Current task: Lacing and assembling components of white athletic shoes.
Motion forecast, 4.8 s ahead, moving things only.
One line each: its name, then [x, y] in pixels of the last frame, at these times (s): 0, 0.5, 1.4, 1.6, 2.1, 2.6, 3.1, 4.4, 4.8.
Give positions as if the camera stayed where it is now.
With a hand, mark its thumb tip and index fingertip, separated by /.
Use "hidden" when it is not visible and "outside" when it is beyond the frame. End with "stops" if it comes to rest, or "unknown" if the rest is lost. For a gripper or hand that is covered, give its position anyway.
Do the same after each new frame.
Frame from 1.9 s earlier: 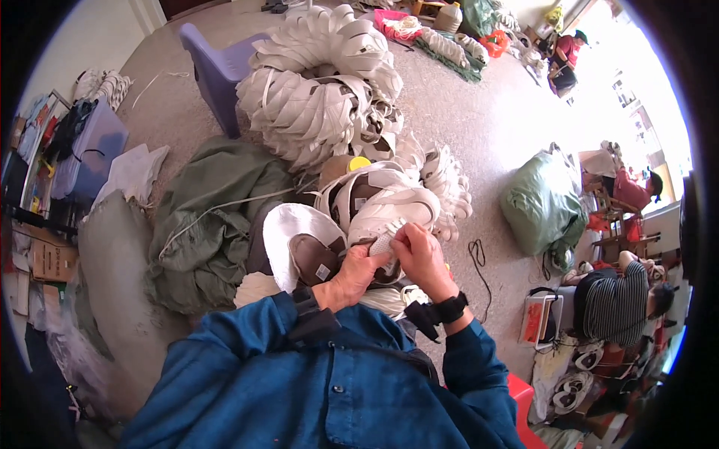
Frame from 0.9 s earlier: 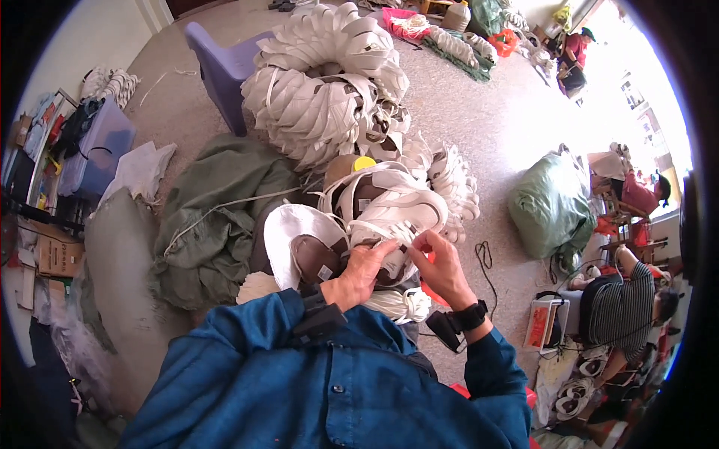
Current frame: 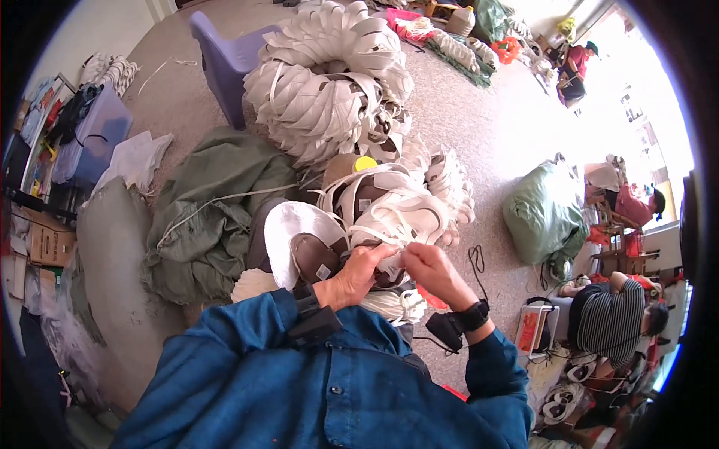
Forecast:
white flat shoelace: [393, 236] [403, 251] [397, 235] [398, 235] [406, 239] [398, 235] [394, 227] [399, 248] [401, 272]
left hand: [395, 248]/[402, 247] [401, 251]/[403, 244] [398, 250]/[401, 246] [400, 250]/[404, 247] [399, 254]/[405, 248] [399, 248]/[402, 243] [397, 253]/[402, 251] [392, 254]/[398, 254] [387, 257]/[393, 259]
right hand: [405, 257]/[406, 265] [434, 277]/[429, 284] [406, 256]/[408, 263] [404, 257]/[407, 263] [434, 246]/[433, 248] [408, 249]/[409, 247] [408, 253]/[407, 249] [427, 284]/[430, 288] [457, 319]/[459, 318]

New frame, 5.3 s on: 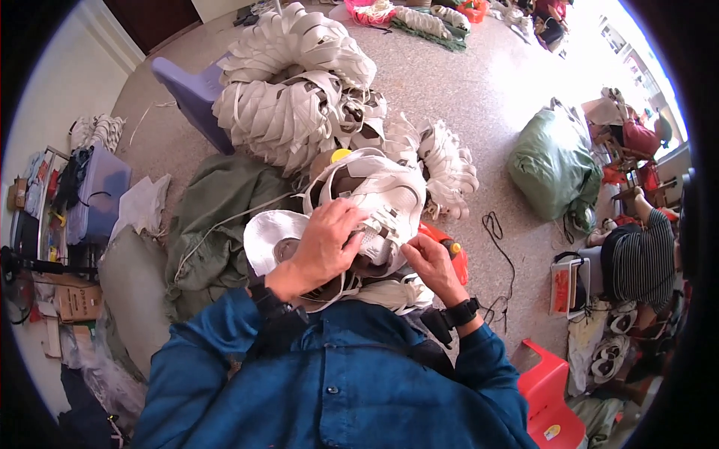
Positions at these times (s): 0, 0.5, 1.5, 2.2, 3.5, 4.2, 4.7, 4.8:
white flat shoelace: [381, 228] [382, 228] [399, 238] [388, 224] [377, 244] [387, 234] [351, 250] [354, 251]
left hand: [362, 238]/[363, 226] [364, 226]/[360, 221] [389, 248]/[393, 241] [390, 248]/[396, 238] [338, 267]/[334, 264] [387, 198]/[394, 203] [260, 252]/[253, 258] [270, 268]/[261, 273]
right hand: [404, 249]/[408, 253] [413, 261]/[417, 262] [493, 261]/[491, 253] [412, 243]/[416, 244] [409, 238]/[414, 226] [388, 246]/[400, 243] [396, 249]/[403, 241] [395, 249]/[402, 237]

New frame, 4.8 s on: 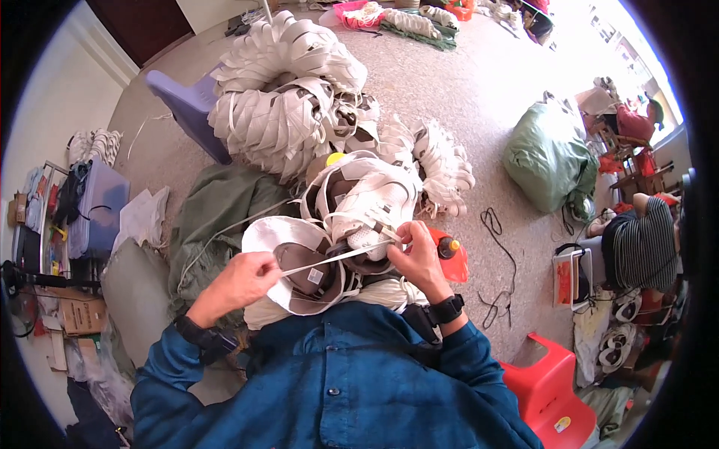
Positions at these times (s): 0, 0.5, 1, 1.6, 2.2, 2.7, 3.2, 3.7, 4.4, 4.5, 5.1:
white athletic shoe upper: [379, 216] [383, 215] [381, 208] [376, 214] [378, 214] [379, 209] [376, 200] [380, 212] stops
white flat shoelace: [353, 251] [384, 227] [384, 217] [398, 225] [385, 223] [382, 222] [365, 211] [406, 241] [380, 227] [379, 228] [403, 225]
left hand: [271, 272]/[263, 277] [366, 225]/[373, 212] [361, 227]/[372, 212] [348, 211]/[347, 210] [365, 210]/[363, 211] [364, 226]/[361, 218] [354, 224]/[352, 219] [359, 226]/[357, 218] [360, 226]/[367, 202] [357, 225]/[363, 200] [385, 238]/[384, 232]
right hand: [394, 248]/[400, 236] [393, 247]/[401, 234] [387, 215]/[389, 207] [462, 231]/[456, 232] [450, 240]/[445, 236] [398, 238]/[396, 233] [364, 223]/[372, 224] [484, 297]/[486, 303] [397, 241]/[405, 247] [401, 244]/[408, 252] [437, 219]/[416, 229]

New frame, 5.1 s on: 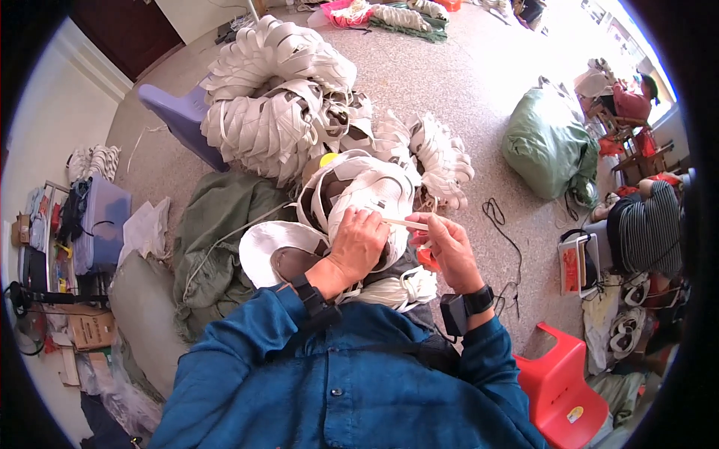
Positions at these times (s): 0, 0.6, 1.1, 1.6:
white flat shoelace: [399, 222] [406, 237] [392, 242] [386, 235]
left hand: [382, 237]/[381, 230] [351, 238]/[365, 228] [376, 253]/[376, 242] [387, 252]/[386, 244]
right hand: [432, 214]/[412, 225] [496, 230]/[489, 244] [494, 245]/[488, 236] [405, 246]/[405, 244]

